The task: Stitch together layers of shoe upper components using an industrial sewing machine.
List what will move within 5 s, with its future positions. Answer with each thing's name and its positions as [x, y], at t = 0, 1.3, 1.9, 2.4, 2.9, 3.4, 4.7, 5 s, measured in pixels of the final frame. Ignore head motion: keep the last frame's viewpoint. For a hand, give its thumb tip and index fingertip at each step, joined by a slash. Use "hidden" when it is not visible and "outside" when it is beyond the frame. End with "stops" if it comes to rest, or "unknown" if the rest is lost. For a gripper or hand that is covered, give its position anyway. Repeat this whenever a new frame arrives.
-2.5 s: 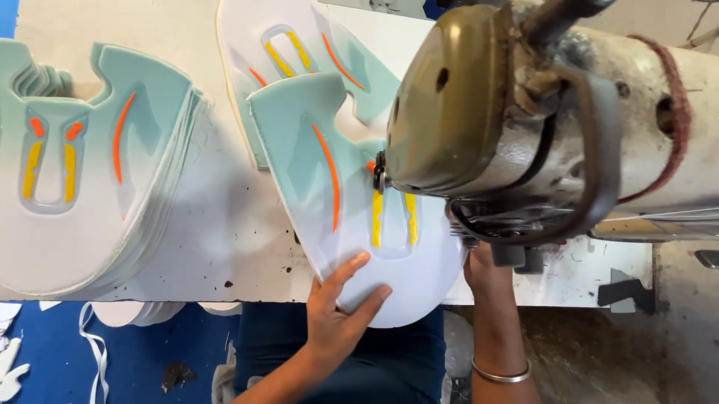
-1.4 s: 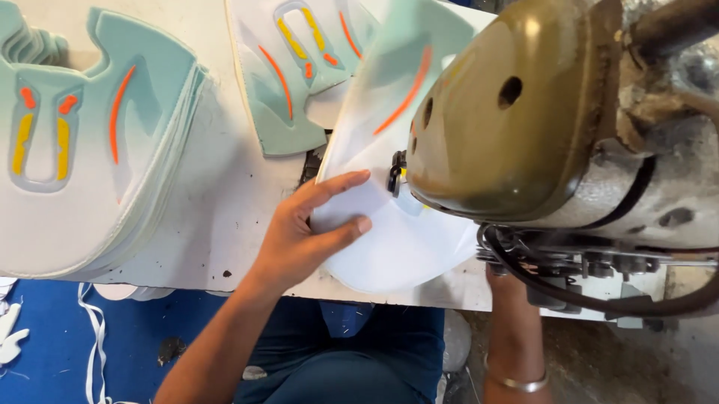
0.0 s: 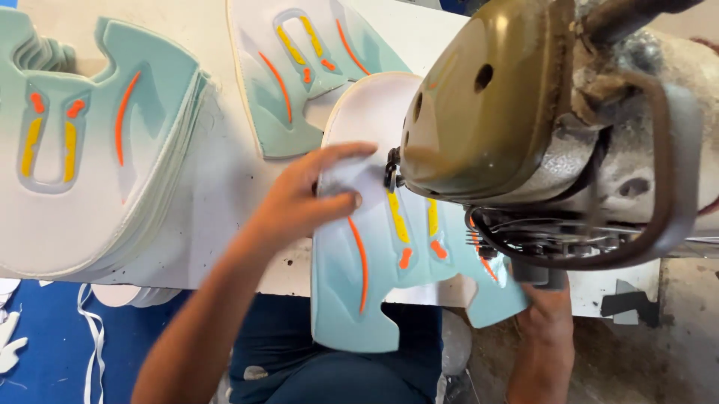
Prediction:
mint and white shoe upper: [413, 219] [411, 117] [397, 96] [397, 96] [397, 96] [397, 96] [408, 87] [439, 44]
mint and white shoe upper: [51, 148] [51, 148] [24, 122] [197, 342] outside [400, 288] [401, 212] [403, 207]
metal thread snips: hidden hidden [433, 282] [432, 379] [428, 400] [498, 341] hidden hidden
left hand: [358, 212]/[372, 162] [312, 124]/[295, 77] [11, 113]/outside [172, 397]/[206, 344] outside [353, 278]/[346, 219] [321, 66]/[337, 62] [346, 57]/[360, 32]
right hand: [536, 272]/[530, 244] [520, 255]/[498, 269] [416, 276]/[405, 275] [412, 390]/[414, 309] [424, 403]/[401, 336] [462, 306]/[481, 276] [524, 227]/[511, 219] [504, 209]/[507, 215]

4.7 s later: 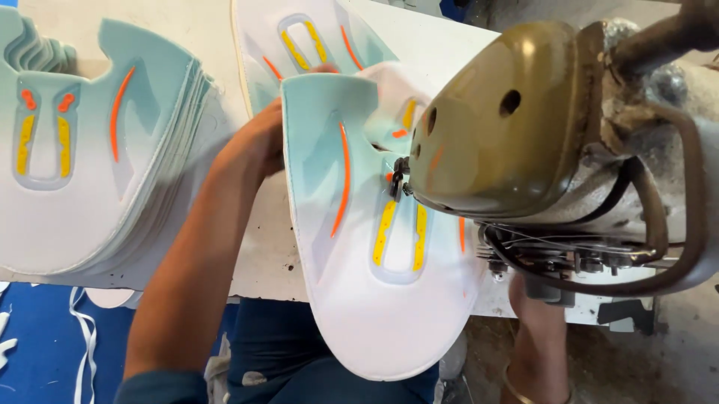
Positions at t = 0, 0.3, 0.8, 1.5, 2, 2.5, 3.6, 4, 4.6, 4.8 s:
mint and white shoe upper: [411, 110] [444, 73] [347, 35] [315, 24] stops
mint and white shoe upper: [402, 230] [404, 224] [404, 224] [402, 228] [405, 195] [410, 179] [421, 208] [414, 234] [415, 202] [415, 181]
metal thread snips: hidden hidden hidden [493, 275] hidden hidden hidden hidden [512, 311] [517, 302]
left hand: [325, 88]/[340, 82] [351, 81]/[365, 56] [296, 85]/[291, 66] [377, 307]/[364, 262] [385, 271]/[369, 222] [375, 242]/[370, 192] [389, 242]/[372, 192] [365, 231]/[376, 181] [365, 207]/[368, 156] [366, 188]/[369, 134]
right hand: [525, 247]/[512, 238] [504, 225]/[506, 230] [507, 241]/[511, 235] [457, 251]/[465, 233] [480, 240]/[486, 229] [500, 244]/[505, 227] [433, 304]/[433, 302] [536, 287]/[527, 263] [472, 298]/[474, 278] [476, 290]/[477, 270]

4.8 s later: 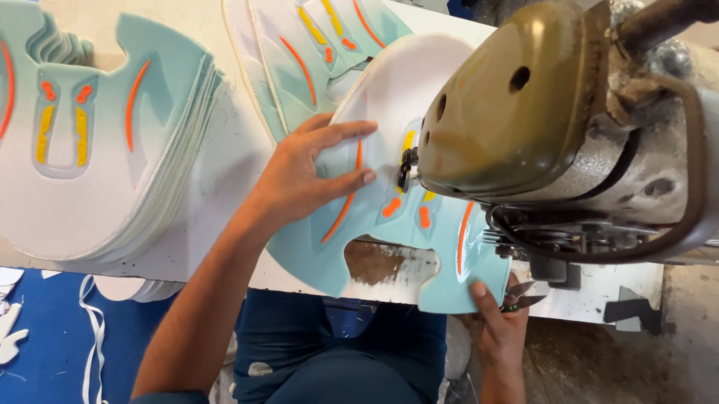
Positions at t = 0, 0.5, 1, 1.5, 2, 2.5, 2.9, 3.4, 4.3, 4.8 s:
mint and white shoe upper: [418, 174] [414, 138] [416, 110] [416, 110] [416, 110] [416, 110] [403, 95] [426, 45] [348, 37] [348, 37]
mint and white shoe upper: [63, 134] [63, 134] [43, 127] outside [416, 280] [415, 228] [413, 210] [412, 207] [415, 189] [415, 156]
metal thread snips: [519, 297] [517, 292] [455, 298] [424, 370] [515, 353] [514, 294] [454, 201] [403, 124] hidden hidden
left hand: [370, 179]/[373, 126] [317, 129]/[296, 89] [32, 113]/outside outside [376, 281]/[365, 223] [374, 230]/[360, 173] [307, 74]/[317, 62] [354, 49]/[362, 15] [399, 267]/[378, 220] [402, 231]/[380, 178]
right hand: [478, 285]/[479, 265] [511, 275]/[495, 270] [443, 286]/[426, 287] [405, 390]/[394, 352] [467, 322]/[483, 288] [466, 278]/[482, 244] [562, 247]/[527, 228] [505, 226]/[513, 203] [489, 214]/[485, 197] [497, 207]/[491, 197]

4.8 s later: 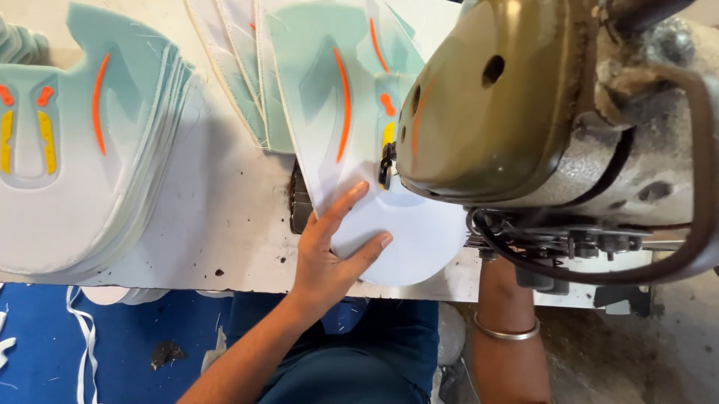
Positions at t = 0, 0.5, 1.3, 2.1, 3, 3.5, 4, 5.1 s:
mint and white shoe upper: [404, 159] [421, 191] [422, 216] [416, 187] [398, 106] stops
mint and white shoe upper: [27, 141] [27, 141] [27, 141] [27, 141] [27, 141] [13, 159] [349, 352] [399, 212]
metal thread snips: hidden [512, 297] hidden [508, 297] [508, 280] [430, 310] [479, 389] hidden
left hand: [387, 242]/[363, 188] [343, 221]/[337, 197] [355, 213]/[374, 156] [358, 200]/[364, 139] [98, 100]/[17, 71] outside [277, 387]/[273, 326] [324, 194]/[314, 141]
right hand: [490, 209]/[485, 197] [471, 265]/[474, 254] [504, 257]/[497, 241] [467, 290]/[470, 275] [498, 265]/[475, 264] [416, 295]/[406, 295] outside/[454, 324] [488, 243]/[488, 244]

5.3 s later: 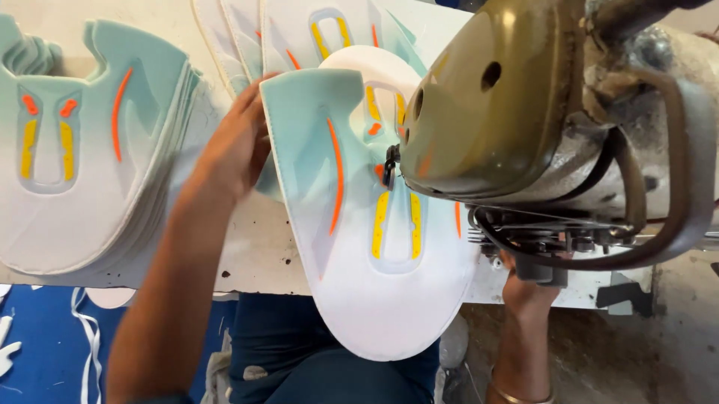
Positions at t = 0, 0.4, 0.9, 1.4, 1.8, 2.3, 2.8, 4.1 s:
mint and white shoe upper: [385, 104] [409, 48] [317, 53] stops
mint and white shoe upper: [398, 222] [400, 221] [400, 215] [396, 202] [401, 186] [402, 175] [421, 210] [396, 211]
metal thread snips: hidden [382, 134] hidden hidden hidden hidden hidden [504, 305]
left hand: [269, 97]/[280, 86] [339, 67]/[349, 33] [349, 272]/[331, 228] [379, 288]/[360, 241] [381, 270]/[361, 219] [362, 241]/[358, 190] [373, 263]/[359, 231] [345, 222]/[341, 172]
right hand: [542, 234]/[516, 246] [521, 214]/[504, 222] [472, 223]/[465, 223] [469, 223]/[468, 211] [466, 221]/[469, 207] [466, 236]/[471, 219] [425, 294]/[432, 286] [464, 297]/[470, 269]

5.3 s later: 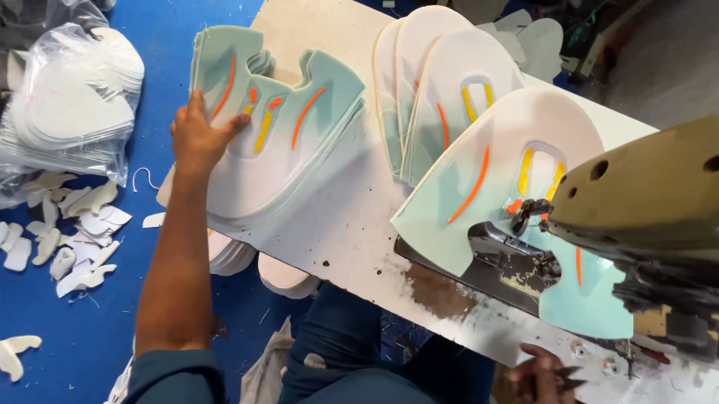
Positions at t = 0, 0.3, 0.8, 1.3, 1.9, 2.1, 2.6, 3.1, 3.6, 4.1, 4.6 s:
mint and white shoe upper: [540, 177] [540, 177] [540, 177] [540, 177] [540, 177] [540, 177] [540, 177] [561, 155] [481, 116] [506, 106] [506, 106]
mint and white shoe upper: [252, 128] [238, 128] [250, 116] outside [487, 314] [488, 297] [488, 277] [487, 287] [487, 287] [497, 271] [500, 255]
metal thread snips: [565, 378] [506, 366] [494, 384] outside outside outside [599, 373] hidden hidden hidden hidden
left hand: [251, 117]/[193, 84] [240, 119]/[191, 75] [238, 116]/[210, 79] outside/[358, 365] [471, 300]/[475, 244] [472, 286]/[476, 229] [473, 264]/[470, 212] [496, 151]/[507, 138] [428, 133]/[421, 102] [475, 339]/[470, 293] [495, 321]/[489, 269]
right hand: [544, 356]/[528, 351] [490, 346]/[476, 340] [482, 363]/[467, 360] outside/[482, 379] [552, 395]/[603, 361] [552, 375]/[598, 346] [565, 345]/[567, 344] [599, 323]/[612, 308] [600, 317]/[611, 303] [575, 305]/[581, 293] [565, 319]/[565, 304]

